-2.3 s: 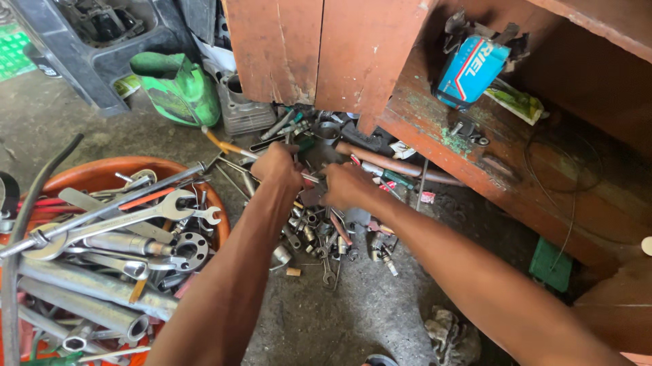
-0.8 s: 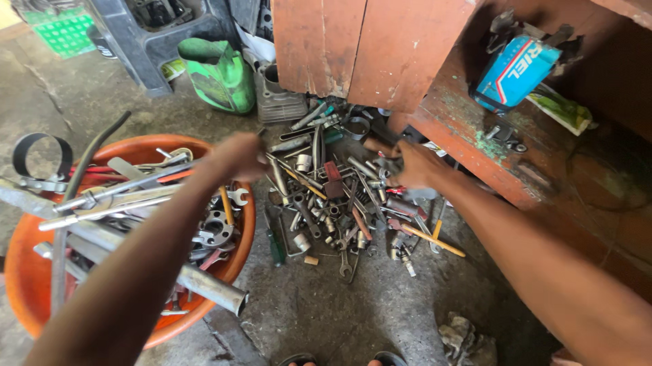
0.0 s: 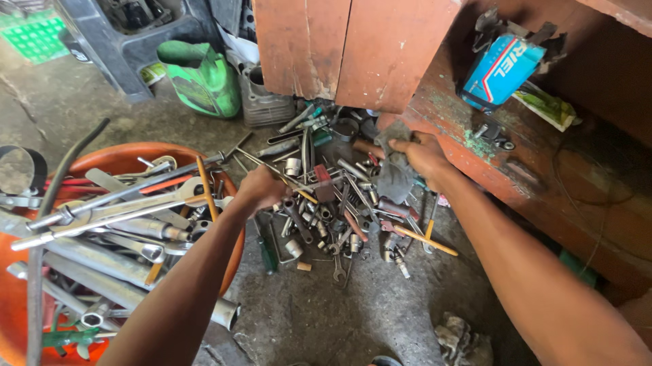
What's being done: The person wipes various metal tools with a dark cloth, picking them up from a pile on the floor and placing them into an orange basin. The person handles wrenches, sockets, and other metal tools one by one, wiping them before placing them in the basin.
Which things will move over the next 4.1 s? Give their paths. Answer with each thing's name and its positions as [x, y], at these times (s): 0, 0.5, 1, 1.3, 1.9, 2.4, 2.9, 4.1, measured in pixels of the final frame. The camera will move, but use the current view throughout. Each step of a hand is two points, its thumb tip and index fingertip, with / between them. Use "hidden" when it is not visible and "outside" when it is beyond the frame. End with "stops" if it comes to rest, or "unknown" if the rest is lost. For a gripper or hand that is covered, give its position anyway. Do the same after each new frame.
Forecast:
dark gray cloth: [394, 168] [344, 161] [330, 180] [363, 125] [346, 178] [338, 156] [341, 190] [354, 179]
silver hex key: hidden [343, 159] [344, 137] [368, 160] [354, 161] [342, 162] hidden [317, 151]
left hand: [285, 191]/[279, 193] [333, 174]/[331, 175] [329, 173]/[327, 171] [354, 167]/[346, 169] [330, 146]/[336, 139] [328, 177]/[328, 157] [320, 163]/[314, 147] [287, 149]/[280, 149]
right hand: [393, 143]/[393, 142] [356, 120]/[348, 129] [339, 142]/[340, 155] [372, 113]/[373, 126] [334, 158]/[342, 159] [335, 171]/[336, 168] [324, 177]/[328, 188] [348, 170]/[354, 169]

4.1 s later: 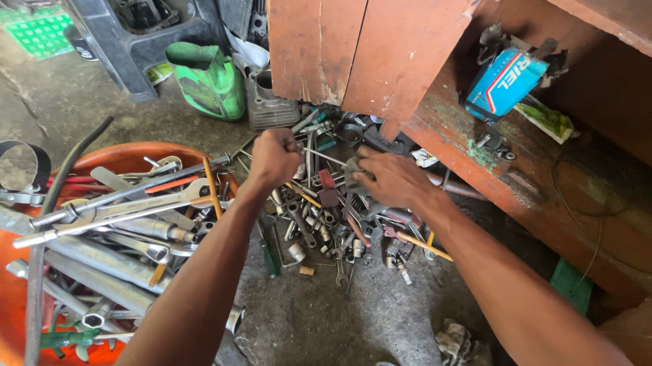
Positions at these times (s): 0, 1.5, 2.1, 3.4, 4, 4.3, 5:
dark gray cloth: [363, 185] [378, 160] [369, 171] [386, 185] [385, 187] [350, 177] [348, 197]
silver hex key: [326, 157] [319, 160] [249, 120] [143, 166] stops
dark hex key: hidden hidden hidden hidden [306, 175] [331, 173] [339, 181]
left hand: [296, 154]/[289, 154] [310, 166]/[325, 182] [246, 132]/[257, 141] [319, 212]/[307, 207] [307, 176]/[307, 177] [332, 168]/[334, 177] [339, 174]/[341, 181]
right hand: [357, 177]/[362, 175] [373, 150]/[376, 143] [383, 156]/[386, 155] [388, 168]/[389, 166] [387, 170]/[384, 167] [349, 170]/[342, 179] [339, 183]/[344, 186]

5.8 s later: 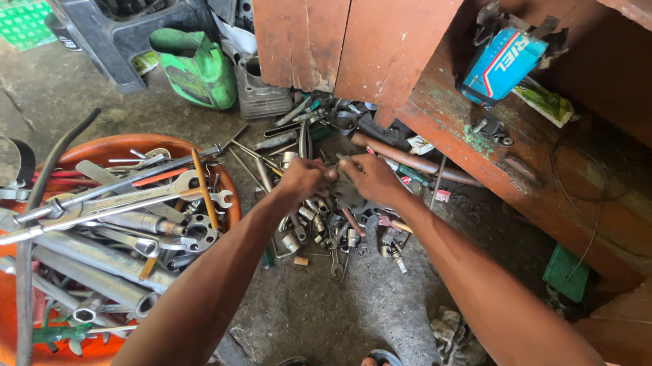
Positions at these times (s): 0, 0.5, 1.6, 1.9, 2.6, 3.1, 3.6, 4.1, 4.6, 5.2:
dark gray cloth: [346, 189] [338, 197] [356, 185] [370, 164] [336, 156] [352, 151] [345, 169] [346, 159] [356, 183] [365, 168]
dark hex key: [332, 170] [332, 178] [340, 170] [314, 179] [329, 164] [326, 171] [324, 159] [344, 156] [350, 147] [354, 161]
left hand: [336, 173]/[331, 181] [328, 164]/[321, 173] [312, 160]/[320, 170] [297, 157]/[306, 169] [311, 150]/[324, 158] [314, 162]/[318, 177] [327, 155]/[325, 171] [340, 154]/[345, 159] [334, 158]/[333, 120] [353, 192]/[363, 172]
right hand: [341, 164]/[346, 174] [331, 190]/[335, 186] [368, 166]/[362, 158] [375, 153]/[374, 162] [325, 171]/[331, 173] [353, 138]/[346, 150] [331, 149]/[330, 154] [345, 146]/[348, 148] [351, 164]/[360, 153] [366, 141]/[376, 136]

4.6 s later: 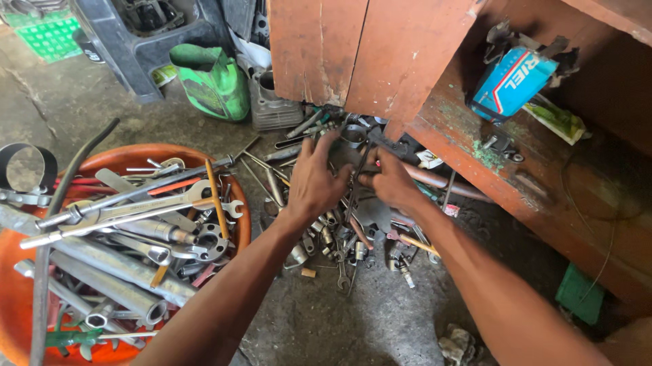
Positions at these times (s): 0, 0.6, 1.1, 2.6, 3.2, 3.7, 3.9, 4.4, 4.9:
dark gray cloth: [367, 198] [376, 183] [372, 203] [367, 188] [353, 184] [358, 214] [386, 214] [388, 217] [393, 219]
dark hex key: [362, 163] [365, 176] [371, 170] [341, 176] [339, 174] [334, 185] [252, 150] [216, 166] [178, 184]
left hand: [346, 173]/[345, 136] [364, 207]/[374, 188] [371, 198]/[368, 166] [326, 151]/[341, 161] [325, 169]/[335, 167] [323, 170]/[330, 173] [278, 158]/[281, 158] [192, 168]/[182, 168] [277, 213]/[279, 204]
right hand: [362, 179]/[371, 169] [377, 157]/[387, 153] [372, 176]/[378, 168] [387, 156]/[388, 145] [354, 161]/[351, 158] [363, 162]/[364, 154] [385, 163]/[393, 157] [387, 170]/[390, 167] [391, 177]/[395, 172]

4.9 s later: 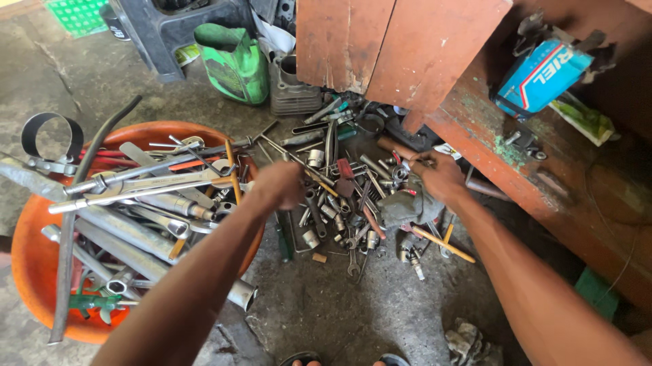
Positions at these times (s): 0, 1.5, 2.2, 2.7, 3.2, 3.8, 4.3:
dark gray cloth: [410, 207] [406, 173] [391, 191] [399, 211] [404, 212] [375, 200] [395, 200]
yellow-handled slim metal tool: [320, 182] [363, 130] [354, 136] [348, 146] [329, 139] [320, 120] [340, 128]
left hand: [294, 193]/[297, 184] [353, 96]/[352, 93] [323, 115]/[328, 118] [313, 131]/[319, 130] [307, 134]/[313, 139] [339, 155]/[353, 159] [317, 150]/[318, 163]
right hand: [411, 165]/[415, 160] [410, 134]/[405, 130] [373, 161]/[377, 156] [376, 166]/[386, 167] [388, 174]/[394, 180] [364, 174]/[366, 177] [394, 164]/[386, 176]

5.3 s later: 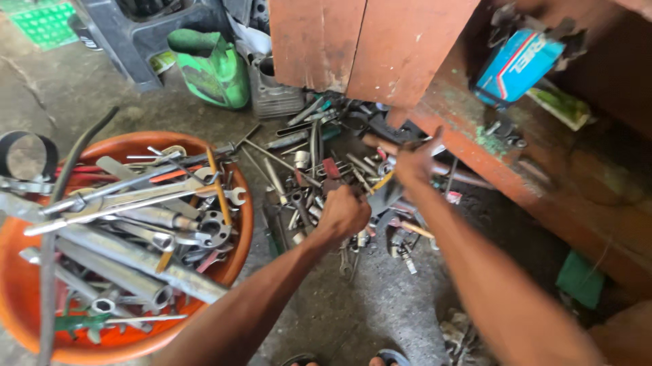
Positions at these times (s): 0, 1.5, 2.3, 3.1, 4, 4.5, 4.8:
dark gray cloth: [387, 191] [393, 165] [401, 160] [375, 225] [399, 196] [393, 205] [400, 213]
yellow-handled slim metal tool: [381, 184] [366, 167] [363, 167] [349, 189] [218, 167] [181, 168] [156, 169]
left hand: [362, 200]/[362, 205] [336, 195]/[340, 203] [319, 175]/[318, 202] [320, 167]/[303, 178] [178, 152]/[172, 161] [217, 165]/[210, 152] [275, 167]/[271, 154]
right hand: [403, 147]/[438, 136] [393, 129]/[381, 130] [413, 116]/[399, 118] [357, 176]/[360, 188] [380, 158]/[380, 162] [366, 172]/[361, 152] [381, 181]/[389, 187]

